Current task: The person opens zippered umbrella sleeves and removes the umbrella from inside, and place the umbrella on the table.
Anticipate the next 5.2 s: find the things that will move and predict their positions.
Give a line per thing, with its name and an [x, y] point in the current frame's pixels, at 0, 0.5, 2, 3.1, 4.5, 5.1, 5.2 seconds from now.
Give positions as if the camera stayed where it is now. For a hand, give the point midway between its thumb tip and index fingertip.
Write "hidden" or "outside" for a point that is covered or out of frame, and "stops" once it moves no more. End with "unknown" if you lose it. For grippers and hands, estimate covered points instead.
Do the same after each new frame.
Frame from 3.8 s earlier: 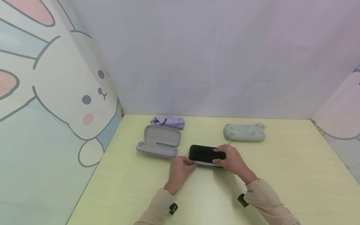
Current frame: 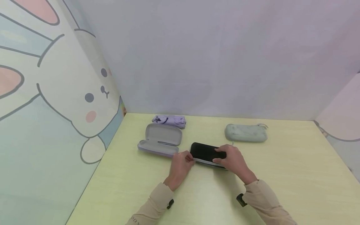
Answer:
left hand: [194, 163] [194, 164] [190, 164] [188, 155] [188, 149] [190, 145] [191, 144]

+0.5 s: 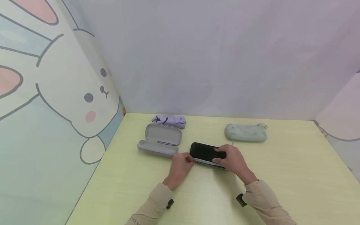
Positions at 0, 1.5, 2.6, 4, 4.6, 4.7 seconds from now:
left hand: [194, 164] [189, 163] [188, 155] [188, 149] [190, 145] [191, 144]

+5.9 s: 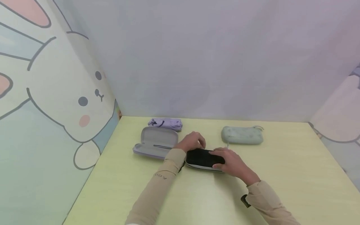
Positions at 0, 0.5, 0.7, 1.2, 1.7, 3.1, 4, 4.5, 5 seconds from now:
black zippered umbrella case: [206, 160] [206, 160] [207, 160] [207, 160] [207, 160] [208, 154] [209, 149] [209, 150] [209, 156]
black folded umbrella: hidden hidden hidden hidden hidden [207, 161] [206, 159] [209, 158] [216, 143]
left hand: [203, 149] [206, 150] [208, 150] [211, 150] [211, 150] [198, 145] [194, 134] stops
right hand: [212, 162] [213, 162] [212, 162] [215, 162] [214, 163] [225, 155] [216, 164] [220, 162] [227, 149]

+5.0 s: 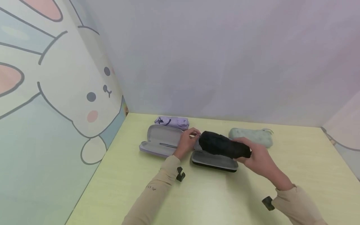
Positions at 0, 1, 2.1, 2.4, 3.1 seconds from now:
black zippered umbrella case: [215, 157] [213, 154] [207, 153] stops
black folded umbrella: [224, 145] [214, 120] [207, 128] [206, 129] [212, 130]
left hand: [200, 136] [197, 137] [192, 137] [192, 137] unknown
right hand: [235, 151] [224, 124] [217, 129] [217, 130] unknown

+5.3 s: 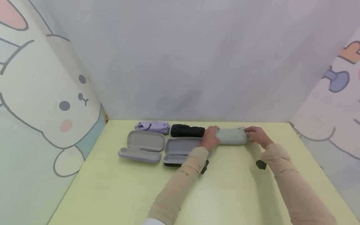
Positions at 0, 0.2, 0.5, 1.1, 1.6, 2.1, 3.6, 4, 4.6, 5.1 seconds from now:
pale green zippered umbrella case: [229, 136] [230, 137] [231, 138] [233, 139] [233, 139] [233, 139] [237, 141] stops
left hand: [219, 135] [220, 136] [222, 137] [224, 138] [225, 138] [223, 138] [226, 140] stops
right hand: [248, 132] [247, 130] [247, 131] [247, 132] [249, 132] [248, 132] [257, 135] [258, 137] [260, 139] [261, 140]

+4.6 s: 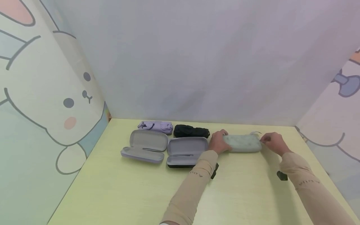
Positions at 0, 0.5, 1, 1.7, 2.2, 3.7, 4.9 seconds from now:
right hand: [265, 143] [266, 144] [267, 147] [269, 152] [268, 155] [259, 158] [250, 157]

